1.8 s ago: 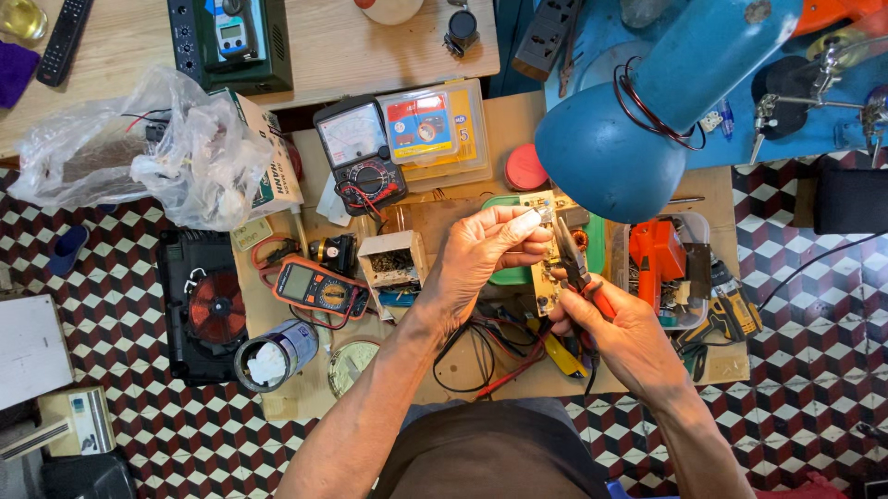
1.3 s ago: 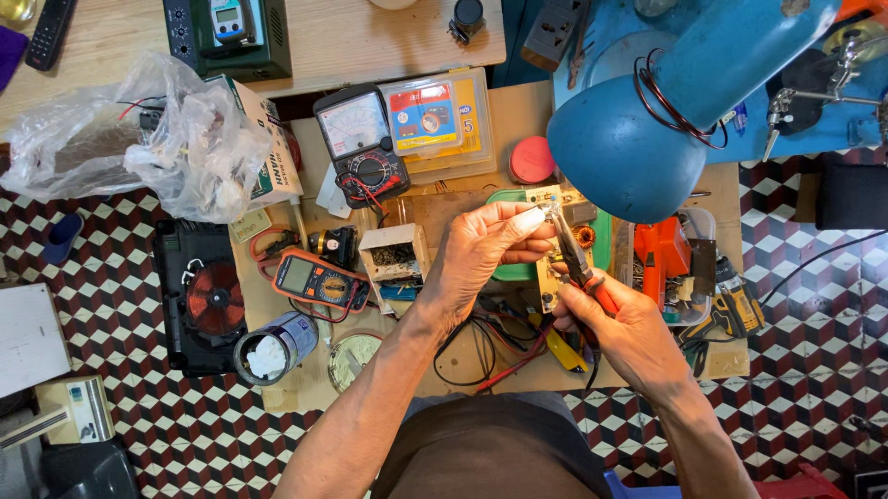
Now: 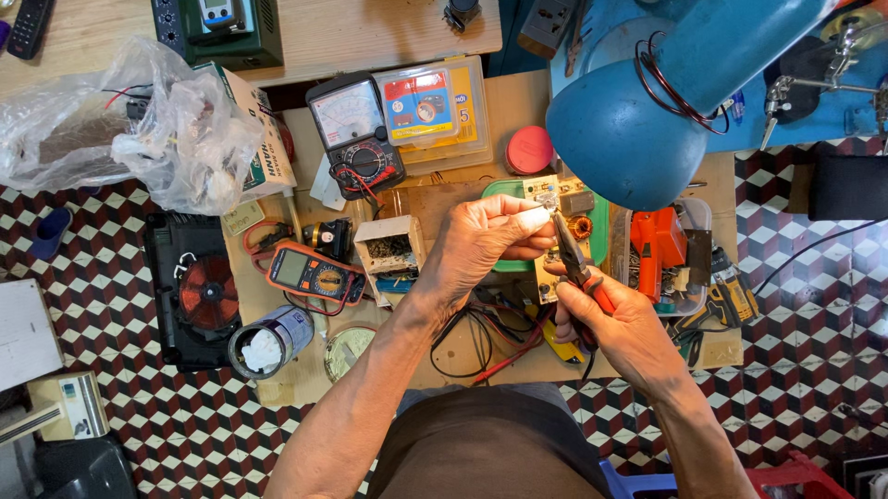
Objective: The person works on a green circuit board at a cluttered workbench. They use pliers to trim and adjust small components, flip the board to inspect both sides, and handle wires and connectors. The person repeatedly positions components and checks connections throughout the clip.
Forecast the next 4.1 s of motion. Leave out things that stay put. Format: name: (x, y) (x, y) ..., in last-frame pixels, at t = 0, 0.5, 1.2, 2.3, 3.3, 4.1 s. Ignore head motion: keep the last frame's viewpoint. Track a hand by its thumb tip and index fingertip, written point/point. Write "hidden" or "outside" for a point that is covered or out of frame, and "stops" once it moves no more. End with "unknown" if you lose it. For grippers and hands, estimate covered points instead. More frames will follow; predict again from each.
red and black needle-nose pliers: (581, 277) (582, 282) (590, 289) (599, 295) (586, 291) (575, 295)
left hand: (537, 215)/(546, 215) (539, 218)/(549, 219) (547, 223)/(561, 223) (532, 218)/(549, 224) (526, 220)/(540, 217) (527, 217)/(533, 193)
right hand: (568, 288)/(549, 271) (566, 292)/(548, 282) (574, 302)/(552, 295) (586, 307)/(561, 314) (576, 303)/(554, 313) (570, 304)/(542, 305)

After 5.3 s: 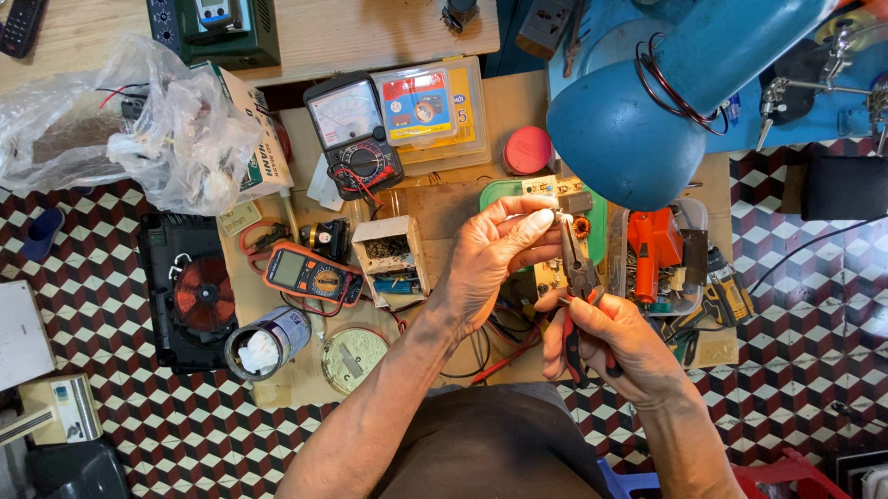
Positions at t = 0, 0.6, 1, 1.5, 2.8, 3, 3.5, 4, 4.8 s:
red and black needle-nose pliers: (583, 288) (586, 290) (591, 290) (589, 286) (592, 288) (596, 288) (599, 302) (603, 290) (600, 292)
small electronic component: (561, 215) (568, 216) (577, 215) (576, 213) (578, 213) (582, 211) (566, 212) (564, 216) (560, 223)
left hand: (540, 218)/(552, 207) (548, 221)/(560, 209) (555, 218)/(567, 206) (558, 218)/(567, 203) (560, 216)/(570, 205) (560, 216)/(571, 202) (553, 216)/(560, 203) (552, 228)/(556, 211) (552, 236)/(555, 220)
right hand: (579, 299)/(545, 307) (590, 297)/(552, 312) (591, 295)/(560, 309) (584, 294)/(556, 304) (593, 291)/(556, 306) (596, 293)/(559, 307) (591, 309)/(560, 311) (603, 300)/(570, 319) (612, 297)/(579, 327)

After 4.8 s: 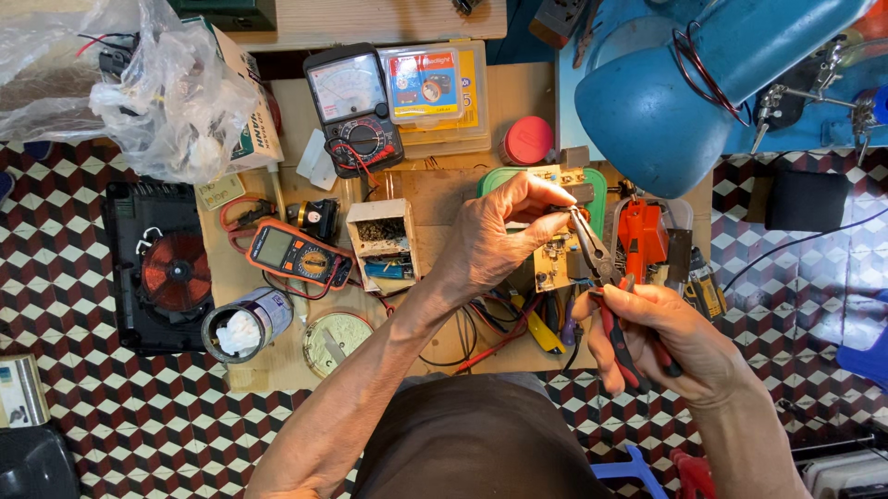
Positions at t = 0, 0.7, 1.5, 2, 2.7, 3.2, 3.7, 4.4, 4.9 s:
red and black needle-nose pliers: (606, 279) (611, 282) (612, 286) (612, 289) (610, 290) (604, 286) (591, 273) (572, 268) (580, 263)
small electronic component: (573, 208) (577, 212) (580, 212) (582, 218) (583, 220) (585, 213) (567, 201) (563, 193) (561, 189)
left hand: (565, 220)/(568, 204) (566, 222)/(568, 205) (567, 225)/(572, 206) (567, 233)/(576, 211) (570, 232)/(578, 211) (576, 227)/(581, 209) (557, 210)/(557, 195) (542, 202)/(553, 192) (544, 200)/(553, 190)
right hand: (619, 284)/(584, 312) (616, 287)/(593, 321) (617, 293)/(584, 320) (615, 295)/(579, 323) (614, 297)/(577, 325) (608, 292)/(570, 319) (594, 277)/(551, 303) (574, 278)/(534, 280) (578, 262)/(545, 279)

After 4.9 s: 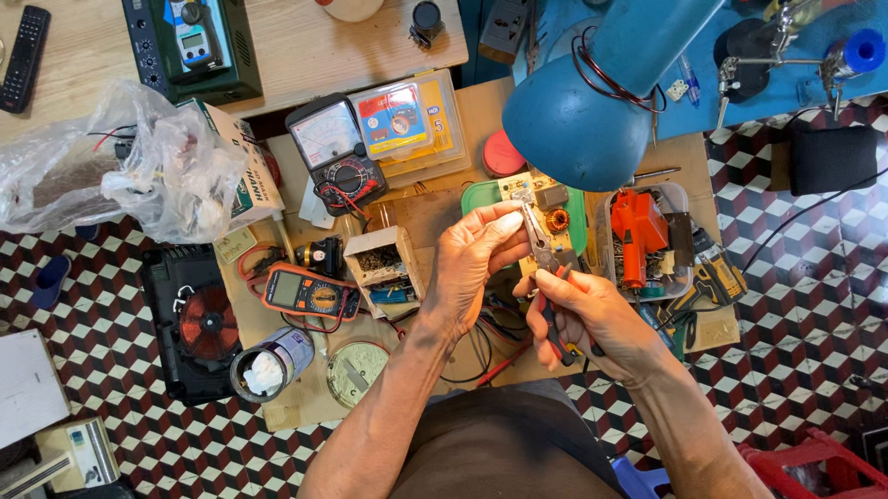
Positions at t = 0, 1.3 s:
red and black needle-nose pliers: (552, 272) (586, 323)
small electronic component: (524, 205) (511, 264)
left hand: (508, 218)/(519, 207) (498, 273)/(507, 257)
right hand: (549, 271)/(524, 291) (577, 353)/(576, 370)

